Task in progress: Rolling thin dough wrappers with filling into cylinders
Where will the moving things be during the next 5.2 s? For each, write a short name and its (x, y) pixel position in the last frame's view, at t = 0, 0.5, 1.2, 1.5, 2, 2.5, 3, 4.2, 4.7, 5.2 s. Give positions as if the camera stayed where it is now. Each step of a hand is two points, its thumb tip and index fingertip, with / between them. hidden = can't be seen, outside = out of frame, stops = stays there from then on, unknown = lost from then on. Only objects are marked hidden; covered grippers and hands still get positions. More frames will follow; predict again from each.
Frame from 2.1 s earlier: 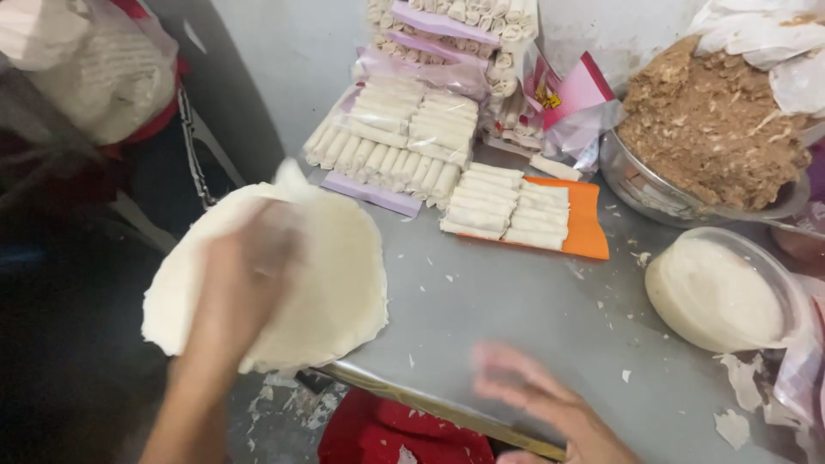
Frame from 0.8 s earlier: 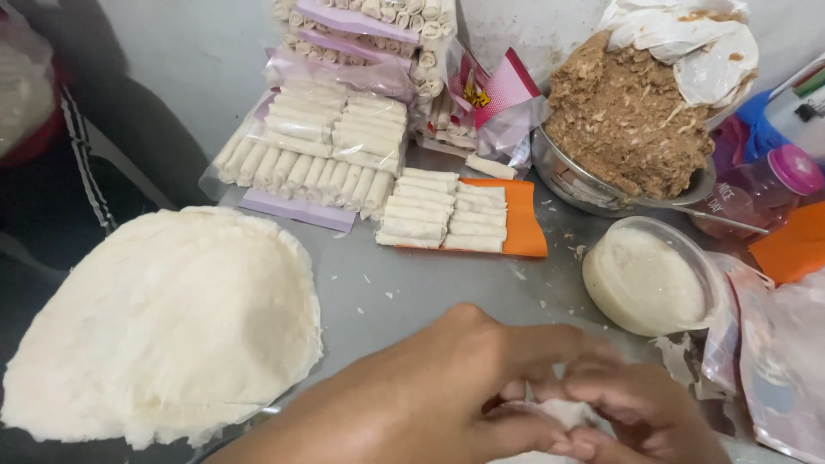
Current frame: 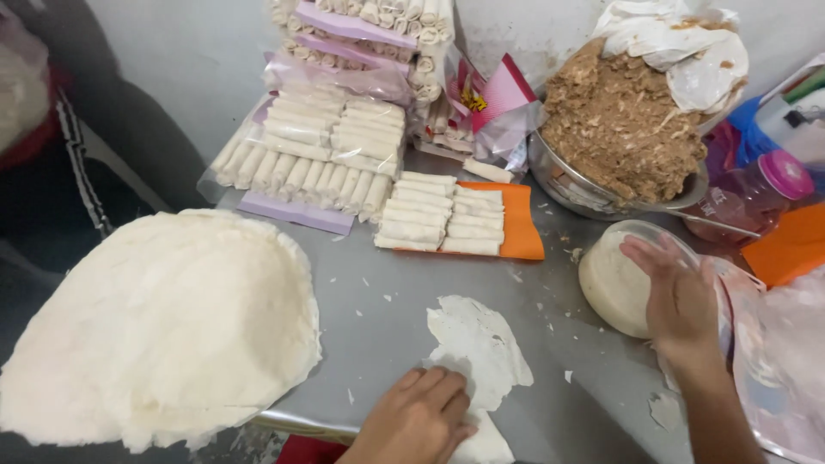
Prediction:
torn thin dough wrapper: (477, 367) (469, 367) (475, 378) (458, 378) (474, 375) (474, 382) (483, 379) (480, 381) (485, 374) (472, 374)
metal fork: (703, 220) (703, 220) (703, 220) (703, 220) (674, 203) (652, 198) (564, 323) (644, 201) (732, 206) (732, 206)
dollop of brown filling: hidden hidden hidden hidden hidden (617, 187) (509, 324) (473, 410) (475, 411) (457, 407)
left hand: (478, 431)/(468, 401) (458, 463)/(475, 424) outside outside/(499, 435) outside/(506, 438) outside/(507, 439) (485, 444)/(486, 371) (474, 421)/(472, 392) (474, 425)/(470, 393) outside/(461, 413)
right hand: (654, 259)/(619, 250) (466, 375)/(438, 336) (566, 354)/(535, 345) (466, 377)/(443, 333) (693, 206)/(717, 212) (693, 203)/(680, 215) (601, 316)/(590, 332) (661, 205)/(662, 208) (558, 268)/(550, 266) outside/(470, 398)

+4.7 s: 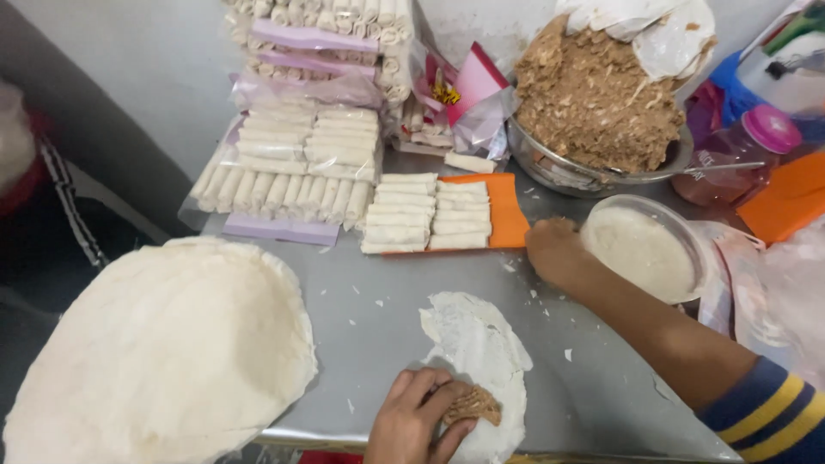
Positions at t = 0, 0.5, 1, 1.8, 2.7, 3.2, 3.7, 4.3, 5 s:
torn thin dough wrapper: (480, 367) (466, 369) (462, 328) (468, 346) (451, 344) (451, 336) (453, 324) (450, 309) (451, 309)
dollop of brown filling: (473, 405) (453, 404) hidden hidden hidden hidden hidden hidden hidden
left hand: (473, 418)/(467, 387) outside/(458, 409) (452, 385)/(465, 354) (419, 401)/(421, 386) (435, 377)/(447, 368) (447, 364)/(457, 357) (444, 350)/(450, 338) (428, 312)/(430, 314) (435, 300)/(440, 298)
right hand: (550, 251)/(542, 250) outside/(467, 393) (471, 378)/(458, 365) (516, 381)/(507, 342) (478, 369)/(468, 362) (466, 362)/(463, 358) (467, 340)/(467, 337) (465, 297)/(461, 300) (465, 311)/(466, 309)

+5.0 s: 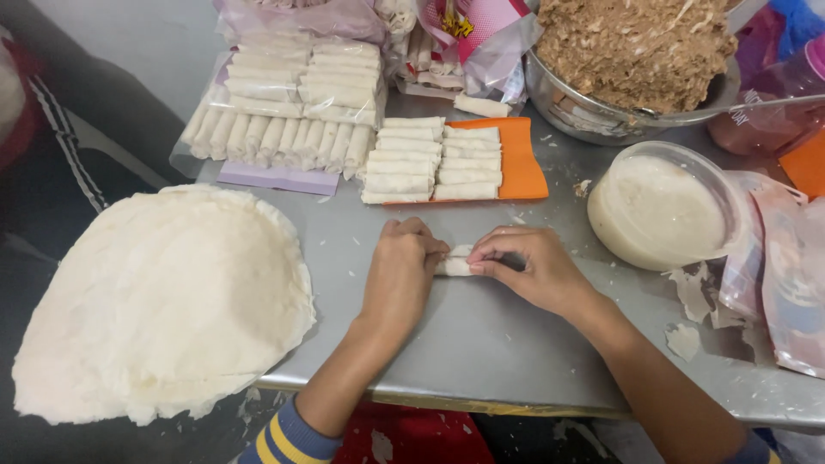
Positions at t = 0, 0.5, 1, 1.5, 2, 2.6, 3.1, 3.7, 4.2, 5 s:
torn thin dough wrapper: (455, 263) (460, 261) (458, 247) (468, 233) (423, 301) (474, 280) (469, 275) (490, 115) (467, 130) (472, 132)
left hand: (438, 254)/(445, 252) (439, 258)/(442, 260) (435, 242)/(439, 244) (455, 242)/(459, 223) (518, 329)/(508, 271) (461, 295)/(476, 255) (452, 296)/(454, 248) (423, 114)/(441, 89) (437, 125)/(444, 117) (405, 192)/(412, 154)
right hand: (470, 265)/(471, 264) (467, 245)/(465, 250) (469, 231)/(463, 236) (476, 223)/(470, 223) (559, 251)/(543, 233) (524, 273)/(523, 237) (513, 279)/(497, 267) (518, 127)/(521, 110) (488, 132)/(490, 113) (507, 165)/(513, 136)

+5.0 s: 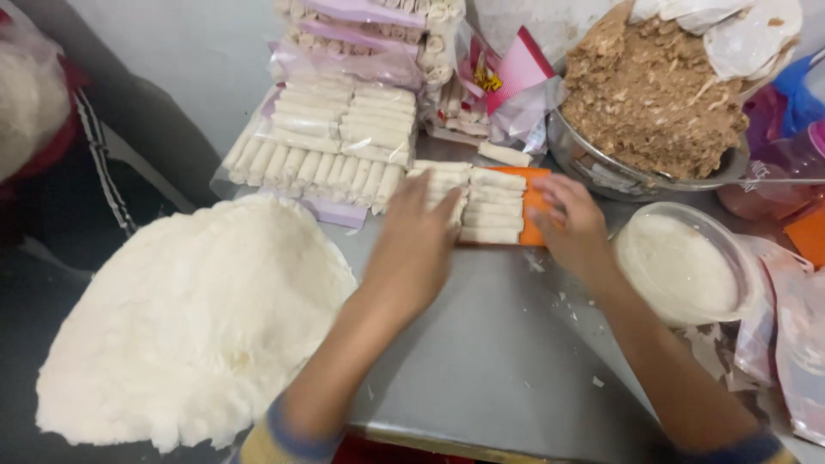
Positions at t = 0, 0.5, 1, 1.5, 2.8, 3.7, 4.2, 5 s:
round thin dough wrapper: hidden (203, 298) (538, 378) (472, 360) (467, 385) (470, 455) (78, 415) (504, 335)
small bunch of dough wrappers: hidden hidden (544, 371) (486, 355) (539, 367) (552, 434) (723, 366) hidden
left hand: (437, 227)/(445, 193) (225, 294)/(215, 270) (497, 450)/(504, 364) (415, 379)/(377, 308) (484, 395)/(467, 344) (492, 409)/(486, 397) (272, 373)/(262, 367) (529, 395)/(526, 340)
right hand: (530, 208)/(537, 182) (541, 388)/(526, 363) (567, 366)/(573, 333) (483, 424)/(477, 406) (499, 426)/(508, 411) (579, 409)/(568, 420) (769, 380)/(770, 349) (673, 256)/(660, 242)

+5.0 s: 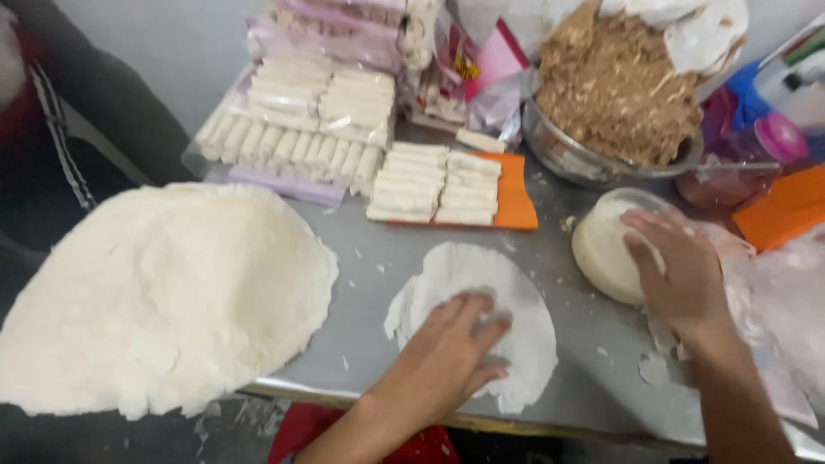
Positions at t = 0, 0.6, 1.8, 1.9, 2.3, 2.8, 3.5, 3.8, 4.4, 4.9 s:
round thin dough wrapper: (477, 322) (440, 352) stops
metal fork: (724, 166) (724, 166) (705, 122) (686, 130) (680, 148) (655, 176) (513, 371) (495, 365) (492, 373) (652, 171)
dollop of brown filling: hidden hidden hidden hidden hidden (617, 164) (471, 390) (460, 382) (455, 385) (465, 383)
left hand: (500, 378)/(497, 326) (464, 450)/(489, 396) (472, 454)/(497, 408) (466, 452)/(497, 410) (470, 455)/(503, 415) outside/(503, 408) (469, 402)/(475, 381) (457, 400)/(439, 376) (457, 404)/(453, 364) (432, 441)/(452, 382)
right hand: (630, 248)/(619, 237) (454, 351)/(433, 310) (739, 124)/(741, 133) (719, 143)/(708, 140) (702, 151)/(681, 148) (662, 175)/(658, 173) (524, 364)/(523, 367) (515, 364)/(511, 367) (507, 366)/(507, 368) (672, 167)/(659, 184)

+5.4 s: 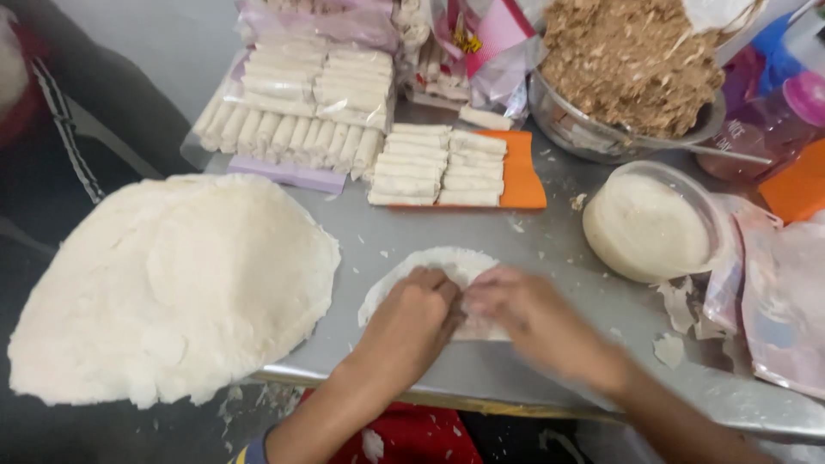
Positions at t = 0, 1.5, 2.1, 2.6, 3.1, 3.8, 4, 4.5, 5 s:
round thin dough wrapper: (451, 291) (451, 286) (449, 290) (449, 281) (461, 275) (462, 267) (454, 252) (462, 239) (493, 153)
left hand: (449, 319)/(455, 297) (464, 339)/(463, 326) (412, 292)/(418, 268) (416, 286)/(421, 271) (434, 278)/(447, 273) (435, 283)/(441, 261) (427, 248)/(431, 249) (448, 247)/(455, 235) (391, 266)/(370, 210)
right hand: (488, 293)/(478, 292) (462, 326)/(474, 318) (470, 307)/(463, 306) (465, 296)/(459, 298) (470, 271)/(464, 274) (470, 269)/(468, 258) (465, 236)/(462, 242) (475, 240)/(464, 228) (510, 161)/(512, 148)

